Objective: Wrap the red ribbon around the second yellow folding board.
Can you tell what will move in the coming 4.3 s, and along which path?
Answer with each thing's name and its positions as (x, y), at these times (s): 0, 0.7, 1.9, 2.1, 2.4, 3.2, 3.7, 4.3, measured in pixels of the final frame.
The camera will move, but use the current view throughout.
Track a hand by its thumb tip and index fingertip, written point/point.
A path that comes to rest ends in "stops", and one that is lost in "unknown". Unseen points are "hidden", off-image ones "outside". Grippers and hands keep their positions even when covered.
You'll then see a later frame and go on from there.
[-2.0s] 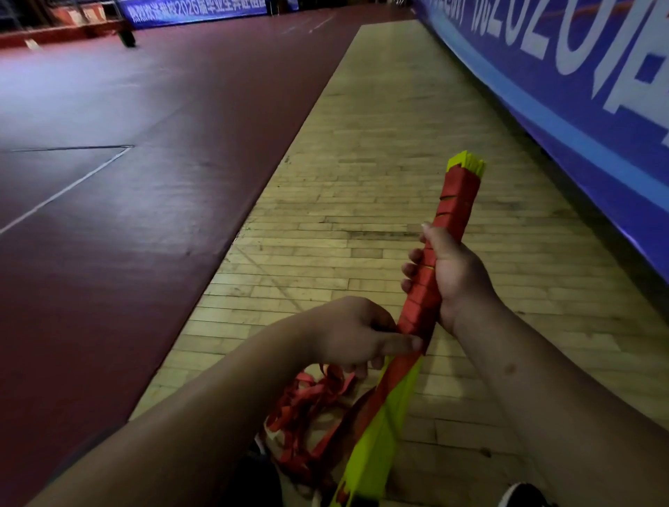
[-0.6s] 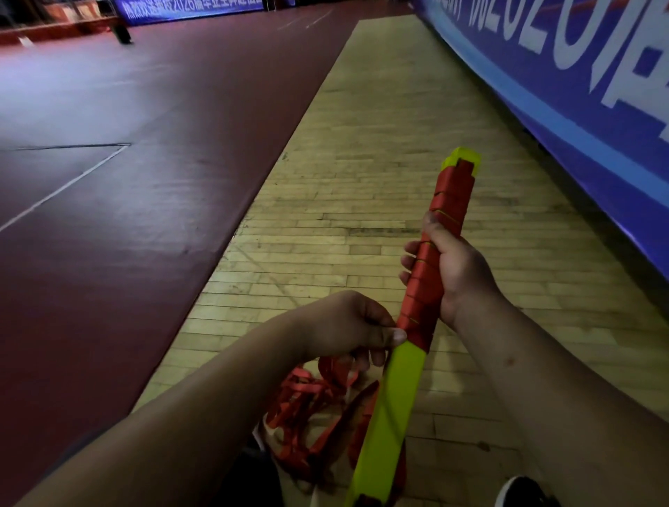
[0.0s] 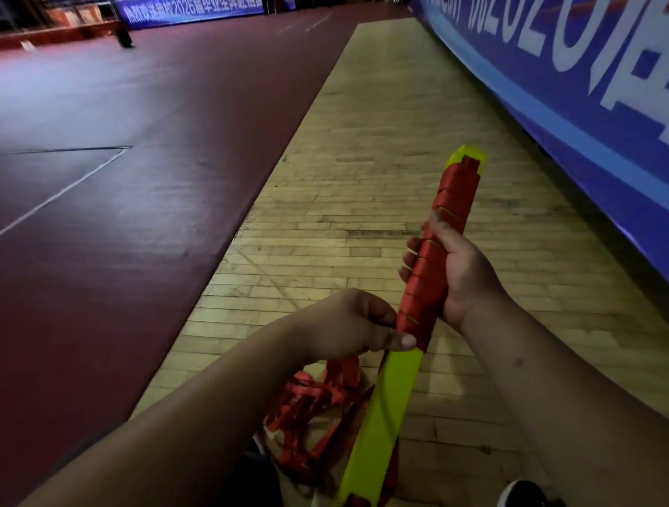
yellow folding board (stack of slats): (416, 324) (412, 325) (424, 315) (422, 315) (419, 319) (426, 313) (419, 315) (410, 318)
left hand: (408, 338)/(391, 342) (400, 343)/(379, 346) (407, 338)/(392, 355) (400, 336)/(379, 351) (400, 327)/(375, 349) (421, 331)/(410, 346) (404, 349)/(392, 362) (410, 332)/(385, 347)
right hand: (427, 213)/(415, 226) (410, 233)/(409, 237) (435, 211)/(416, 218) (426, 216)/(414, 223) (423, 218)/(420, 227) (465, 204)/(404, 215) (426, 217)/(409, 230) (408, 225)/(401, 238)

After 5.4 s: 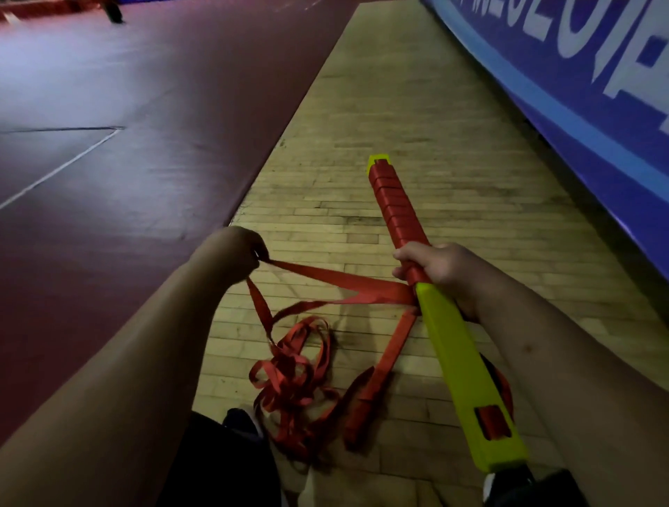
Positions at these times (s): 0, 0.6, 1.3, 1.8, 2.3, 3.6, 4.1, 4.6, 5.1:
yellow folding board (stack of slats): (422, 287) (416, 287) (424, 283) (415, 276) (404, 252) (427, 279) (420, 273) (409, 271) (426, 290)
long red ribbon: (295, 371) (298, 379) (304, 377) (307, 381) (313, 400) (315, 390) (313, 389) (315, 393) (307, 388)
left hand: (251, 263)/(266, 258) (328, 313)/(349, 295) (380, 303)/(380, 307) (385, 297)/(383, 303) (412, 297)/(381, 297) (418, 306)/(407, 309) (405, 311)/(401, 320) (405, 315)/(377, 323) (407, 313)/(384, 330)
right hand: (390, 254)/(394, 264) (385, 250)/(390, 257) (394, 249)/(400, 257) (387, 249)/(400, 249) (393, 222)/(396, 211) (435, 199)/(419, 217) (413, 206)/(409, 219) (404, 202)/(405, 221) (436, 206)/(418, 208)

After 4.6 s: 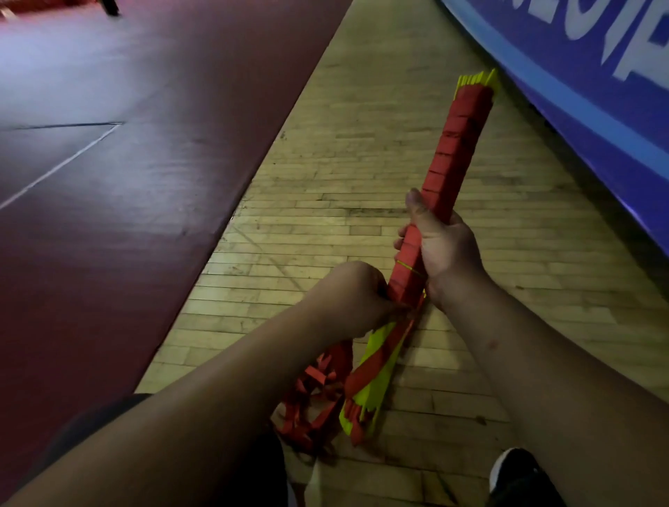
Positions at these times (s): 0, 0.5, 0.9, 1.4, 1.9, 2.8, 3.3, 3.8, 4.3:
yellow folding board (stack of slats): (414, 261) (431, 280) (420, 279) (425, 267) (438, 275) (427, 262) (428, 273) (440, 268) (435, 276)
long red ribbon: (319, 387) (310, 382) (305, 381) (321, 405) (312, 382) (306, 388) (316, 398) (315, 382) (311, 376)
left hand: (410, 307)/(381, 315) (412, 305)/(389, 322) (391, 311)/(378, 326) (416, 323)/(384, 319) (416, 311)/(397, 325) (400, 312)/(387, 320) (425, 329)/(393, 322) (428, 309)/(435, 328) (409, 308)/(392, 332)
right hand: (408, 191)/(409, 210) (441, 193)/(423, 196) (406, 215)/(410, 222) (419, 195)/(419, 213) (451, 177)/(418, 176) (413, 203)/(412, 206) (437, 186)/(427, 210) (461, 178)/(432, 178) (442, 191)/(423, 200)

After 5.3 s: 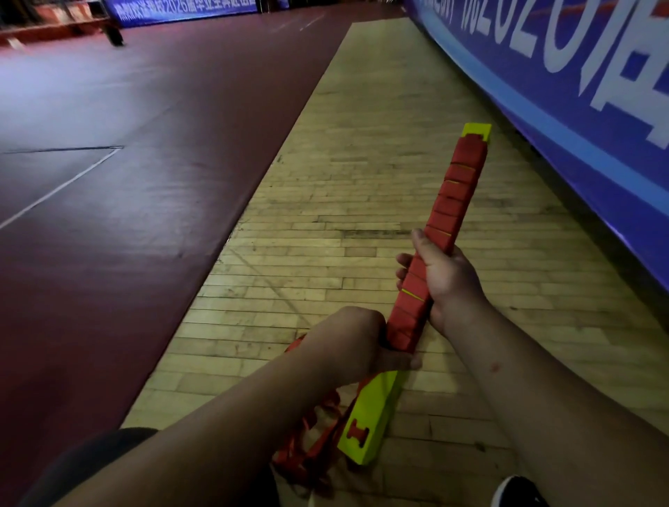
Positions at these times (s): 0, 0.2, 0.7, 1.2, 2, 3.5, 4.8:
yellow folding board (stack of slats): (416, 293) (417, 291) (439, 299) (431, 303) (416, 300) (427, 303) (433, 272)
long red ribbon: (314, 429) (312, 429) (310, 405) (303, 401) (298, 424) (319, 423) (297, 407)
left hand: (415, 359)/(379, 349) (413, 352)/(384, 346) (420, 341)/(415, 357) (408, 332)/(397, 356) (400, 358)/(364, 355) (426, 331)/(437, 355) (386, 338)/(382, 351)
right hand: (411, 231)/(412, 237) (417, 226)/(414, 234) (471, 201)/(411, 202) (442, 215)/(422, 220) (413, 229)/(411, 245) (455, 214)/(422, 197) (413, 223)/(411, 229)

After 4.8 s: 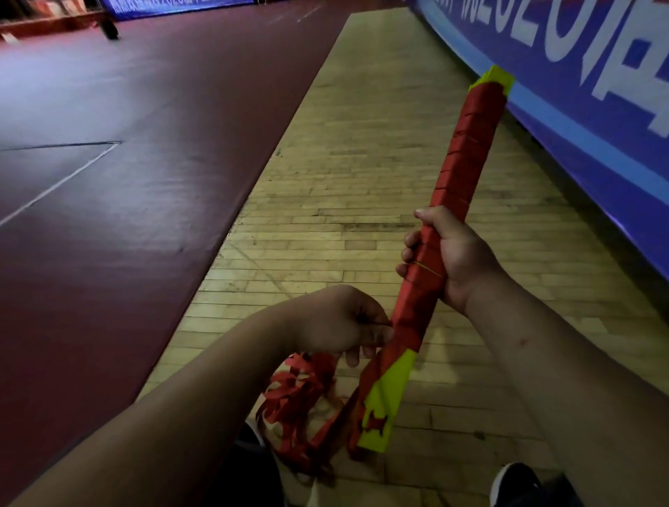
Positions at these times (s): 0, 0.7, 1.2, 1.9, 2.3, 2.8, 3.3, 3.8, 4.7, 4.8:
yellow folding board (stack of slats): (432, 261) (427, 263) (447, 278) (427, 270) (434, 263) (432, 261) (436, 265) (426, 266) stops
left hand: (386, 327)/(382, 340) (409, 347)/(387, 342) (425, 344)/(414, 356) (386, 340)/(376, 348) (394, 336)/(383, 342) (401, 341)/(390, 345) (397, 352)/(388, 356) (385, 339)/(385, 352) (413, 346)/(392, 349) (413, 342)/(398, 349)
right hand: (413, 212)/(411, 219) (440, 195)/(415, 210) (471, 189)/(433, 180) (414, 205)/(409, 215) (424, 199)/(419, 217) (433, 198)/(415, 208) (449, 190)/(407, 195) (417, 205)/(404, 213) (433, 198)/(420, 219) (436, 198)/(420, 216)

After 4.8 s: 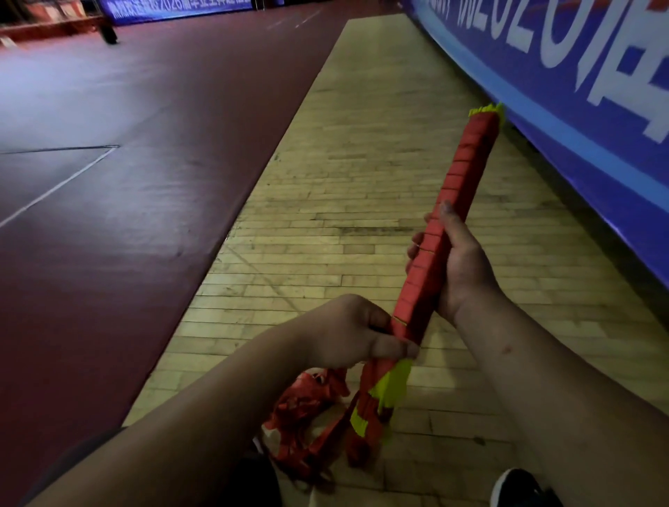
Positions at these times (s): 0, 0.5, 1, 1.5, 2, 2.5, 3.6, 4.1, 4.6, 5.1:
yellow folding board (stack of slats): (429, 272) (434, 279) (433, 294) (424, 267) (418, 261) (419, 259) (422, 281) (429, 259) (427, 271) (402, 253)
long red ribbon: (305, 406) (314, 406) (327, 413) (308, 409) (305, 410) (299, 410) (308, 419) (305, 417) (302, 417) (309, 429)
left hand: (414, 348)/(399, 355) (413, 329)/(390, 351) (430, 342)/(408, 358) (398, 353)/(381, 361) (374, 342)/(372, 338) (388, 345)/(367, 351) (410, 337)/(393, 365) (402, 347)/(393, 361) (406, 342)/(393, 355) (415, 322)/(408, 327)
right hand: (436, 204)/(420, 221) (430, 214)/(403, 202) (415, 225)/(387, 214) (402, 238)/(385, 229) (397, 227)/(396, 237) (400, 217)/(396, 236) (427, 199)/(401, 202) (419, 204)/(402, 205) (413, 208)/(412, 220) (375, 277)/(379, 290)

